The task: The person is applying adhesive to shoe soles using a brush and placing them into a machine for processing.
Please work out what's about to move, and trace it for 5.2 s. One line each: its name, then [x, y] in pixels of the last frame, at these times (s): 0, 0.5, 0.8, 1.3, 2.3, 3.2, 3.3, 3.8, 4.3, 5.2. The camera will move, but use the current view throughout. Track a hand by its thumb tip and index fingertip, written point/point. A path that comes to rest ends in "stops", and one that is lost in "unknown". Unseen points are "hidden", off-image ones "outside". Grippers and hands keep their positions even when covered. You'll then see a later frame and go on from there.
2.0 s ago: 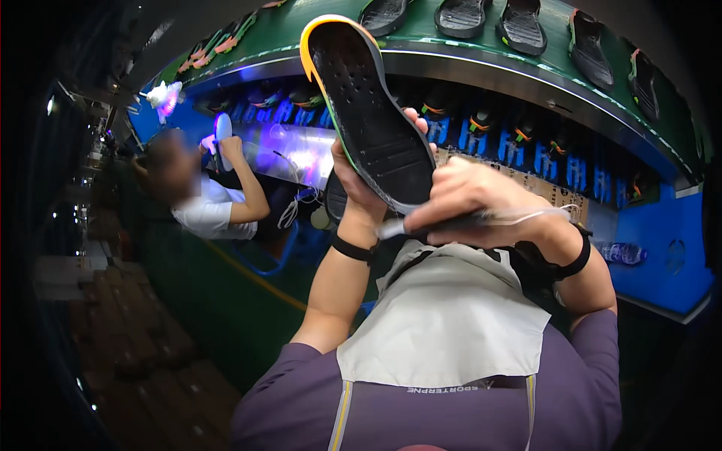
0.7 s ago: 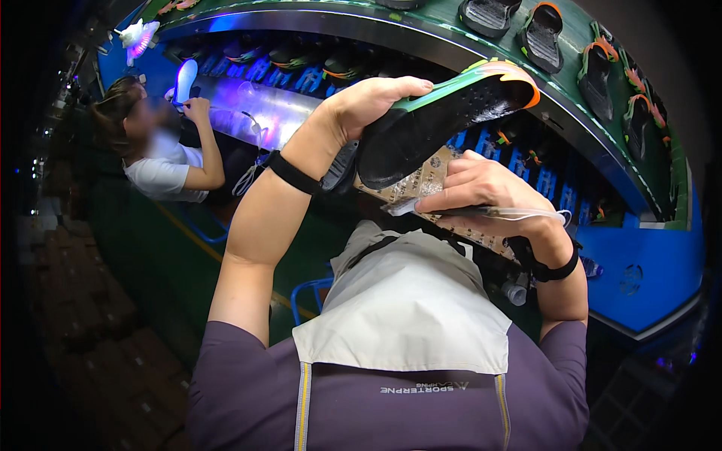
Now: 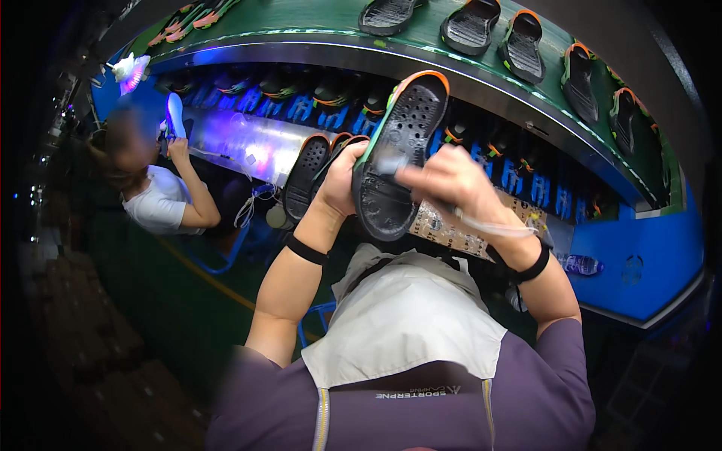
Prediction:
glue brush with feed tube: [431, 189] [457, 147] [439, 168] [459, 174] [445, 186] [447, 169] [443, 164] [444, 157] [446, 151] [459, 149]
black sole with orange-green trim: [399, 156] [386, 155] [373, 153] [334, 72] [342, 0] stops
black sole with orange-green trim: [336, 166] [336, 166] [336, 166] [336, 166] [338, 169] [243, 24] [253, 26] hidden hidden [276, 9]
black sole with orange-green trim: hidden hidden hidden hidden hidden hidden hidden hidden [245, 38] [321, 145]
left hand: [365, 144]/[399, 147] [365, 165]/[393, 153] [347, 162]/[376, 151] [284, 63]/[352, 57] [313, 189]/[306, 174] [270, 24]/[246, 20] [283, 26]/[262, 18] [244, 20]/[238, 14] [235, 24]/[237, 22] [328, 151]/[333, 137]
right hand: [424, 197]/[409, 179] [445, 146]/[440, 135] [433, 173]/[425, 164] [458, 180]/[454, 170] [445, 191]/[440, 183] [444, 171]/[442, 167] [440, 166]/[438, 162] [445, 159]/[443, 154] [446, 155]/[443, 149] [468, 149]/[460, 143]

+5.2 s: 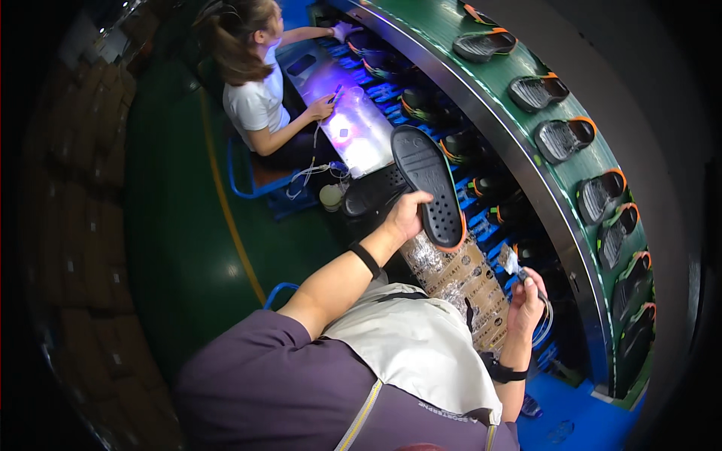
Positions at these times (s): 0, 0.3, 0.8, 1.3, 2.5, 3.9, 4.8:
glue brush with feed tube: [522, 274] [517, 253] [511, 223] [523, 232] [474, 265] [495, 254] [504, 262]
black sole with orange-green trim: [429, 186] [457, 217] [474, 239] [474, 223] [452, 159] [532, 213] [407, 243]
left hand: [431, 196]/[442, 188] [439, 199]/[466, 199] [455, 201]/[489, 216] [450, 185]/[492, 203] [423, 127]/[488, 159] [569, 188]/[539, 213] [392, 212]/[412, 244]
right hand: [528, 280]/[525, 270] [518, 260]/[517, 247] [503, 222]/[503, 211] [514, 238]/[516, 222] [458, 272]/[458, 255] [483, 263]/[481, 243] [502, 262]/[501, 256]

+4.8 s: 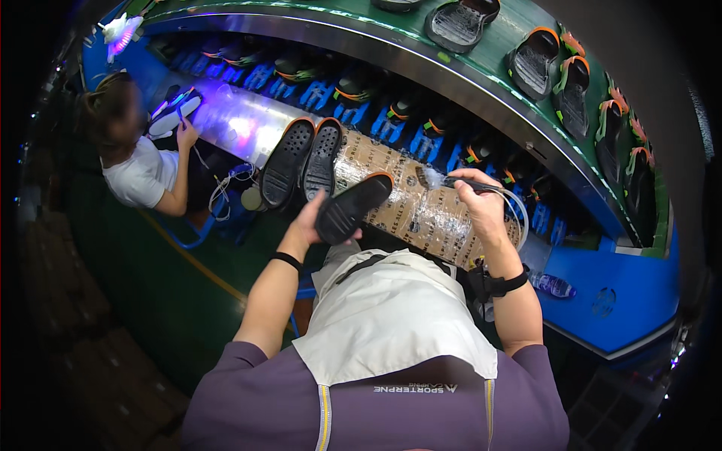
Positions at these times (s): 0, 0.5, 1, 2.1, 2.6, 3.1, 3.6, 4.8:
glue brush with feed tube: [457, 183] [426, 130] [399, 195] [357, 170] [356, 197] [377, 234] [390, 223] [397, 183]
black sole with orange-green trim: [353, 206] [378, 167] [367, 149] [332, 132] [303, 114] [328, 103] [380, 110] [379, 132]
left hand: [321, 186]/[358, 205] [345, 169]/[392, 168] [334, 161]/[380, 152] [299, 160]/[341, 146] [258, 148]/[337, 123] [257, 132]/[351, 116] [322, 104]/[362, 107] [345, 128]/[375, 133]
right hand: [455, 184]/[451, 178] [410, 127]/[409, 121] [381, 199]/[376, 181] [355, 173]/[343, 145] [353, 217]/[336, 192] [377, 253]/[356, 239] [393, 239]/[370, 229] [393, 197]/[384, 178]

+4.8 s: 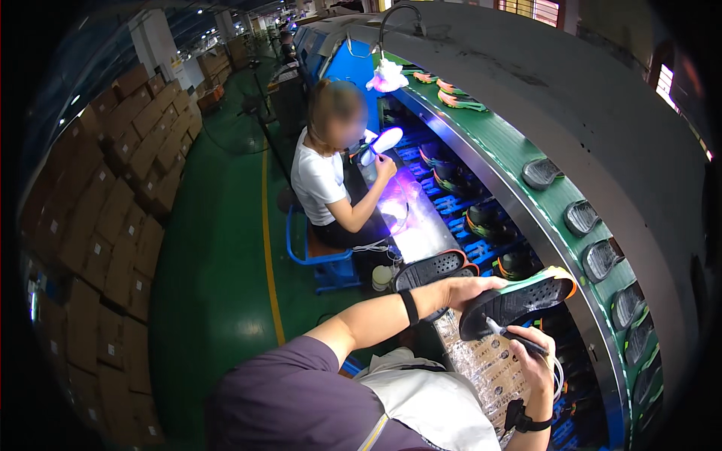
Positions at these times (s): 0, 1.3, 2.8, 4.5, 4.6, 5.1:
glue brush with feed tube: [517, 338] [522, 355] [537, 339] [513, 333] [510, 338] [520, 308]
black sole with orange-green trim: [517, 302] [499, 138] stops
black sole with orange-green trim: hidden hidden [456, 143] [500, 301] [497, 299] [499, 309]
left hand: [505, 286]/[517, 301] [481, 193]/[483, 195] [468, 124]/[465, 118] [489, 270]/[516, 287] [487, 268]/[515, 285] [492, 272]/[521, 292]
right hand: [509, 345]/[511, 331] [517, 358]/[522, 349] [534, 334]/[539, 329] [509, 332]/[513, 320] [505, 340]/[507, 328] [516, 310]/[518, 296]

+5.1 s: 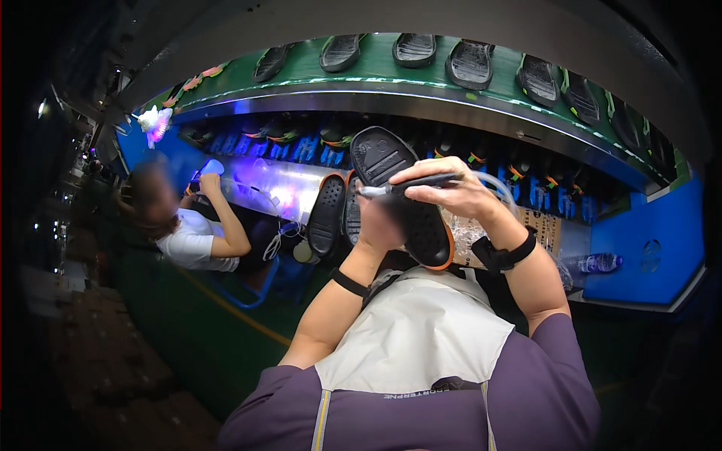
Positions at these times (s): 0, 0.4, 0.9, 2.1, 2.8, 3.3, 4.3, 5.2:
glue brush with feed tube: [412, 184] [421, 169] [418, 198] [436, 188] [452, 181] [424, 177] [380, 165] [382, 184]
black sole with orange-green trim: [402, 197] [397, 190] [360, 164] [427, 122] [361, 187] [384, 209] [380, 184] [364, 167]
left hand: [357, 177]/[406, 161] [351, 171]/[395, 155] [317, 157]/[386, 139] [404, 80]/[433, 102] [316, 172]/[355, 166] [364, 216]/[392, 207] [355, 195]/[386, 176] [339, 185]/[368, 168]
right hand: [409, 190]/[397, 176] [414, 189]/[403, 170] [412, 214]/[400, 197] [424, 204]/[407, 192] [444, 191]/[438, 183] [411, 181]/[409, 178] [370, 168]/[363, 149] [372, 195]/[362, 180]

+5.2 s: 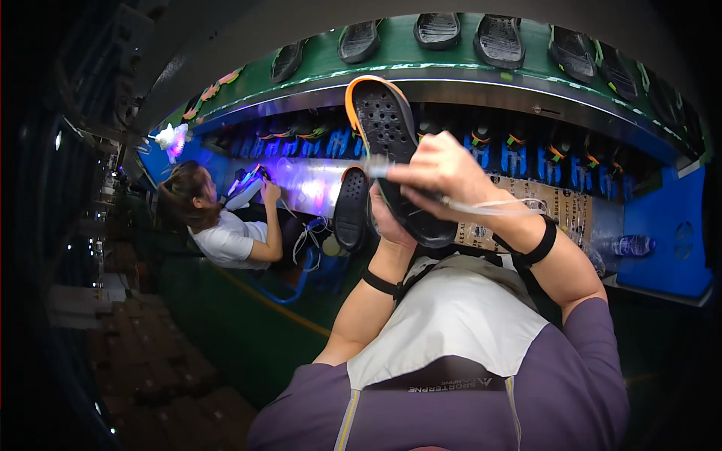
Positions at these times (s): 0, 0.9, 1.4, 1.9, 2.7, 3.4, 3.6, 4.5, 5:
glue brush with feed tube: [420, 184] [423, 246] [436, 206] [453, 196] [432, 157] [435, 169] [441, 180] [476, 178] [468, 167]
black sole with orange-green trim: [398, 161] [350, 141] [394, 116] [440, 135] [410, 159] [383, 161] [378, 167] [258, 102] [248, 100]
left hand: [374, 183]/[403, 162] [309, 164]/[379, 131] [349, 128]/[407, 122] [403, 118]/[429, 124] [375, 161]/[410, 153] [369, 183]/[390, 158] [363, 185]/[386, 164] [226, 114]/[259, 82] [255, 91]/[240, 98]
right hand: [410, 196]/[398, 181] [428, 251]/[399, 244] [443, 225]/[416, 213] [454, 216]/[430, 205] [427, 169]/[410, 152] [433, 166]/[428, 160] [436, 184]/[430, 180] [472, 180]/[469, 176] [466, 170]/[464, 166]

